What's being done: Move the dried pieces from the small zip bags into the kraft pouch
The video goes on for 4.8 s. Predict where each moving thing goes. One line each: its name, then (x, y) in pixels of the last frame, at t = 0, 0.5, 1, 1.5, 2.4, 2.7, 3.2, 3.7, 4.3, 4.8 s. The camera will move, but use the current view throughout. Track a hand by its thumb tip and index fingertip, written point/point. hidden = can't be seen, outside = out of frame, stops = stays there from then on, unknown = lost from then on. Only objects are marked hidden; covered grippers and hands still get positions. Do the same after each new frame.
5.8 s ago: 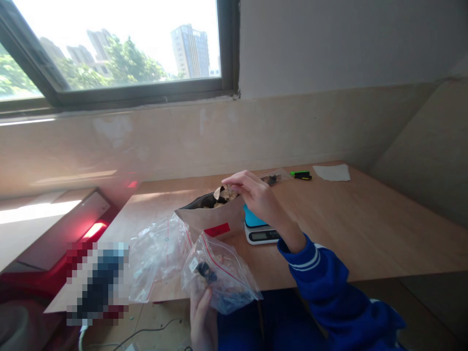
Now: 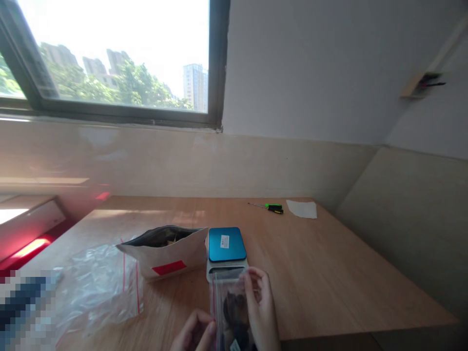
small clear zip bag: (233, 312) (197, 304) (228, 299) (207, 295) (183, 302) (182, 294) (178, 288) (176, 279) (186, 272) (192, 264)
pale dried slice: hidden hidden hidden hidden (185, 322) (192, 309) (166, 222) (156, 248) hidden hidden
right hand: (248, 274)/(248, 272) (200, 331)/(205, 334) (256, 268)/(255, 274) (230, 269)/(235, 263) (183, 326)/(179, 319) (194, 310)/(190, 307) (172, 224)/(163, 217) (187, 273)/(173, 284) (175, 292)/(166, 284) (195, 261)/(183, 263)

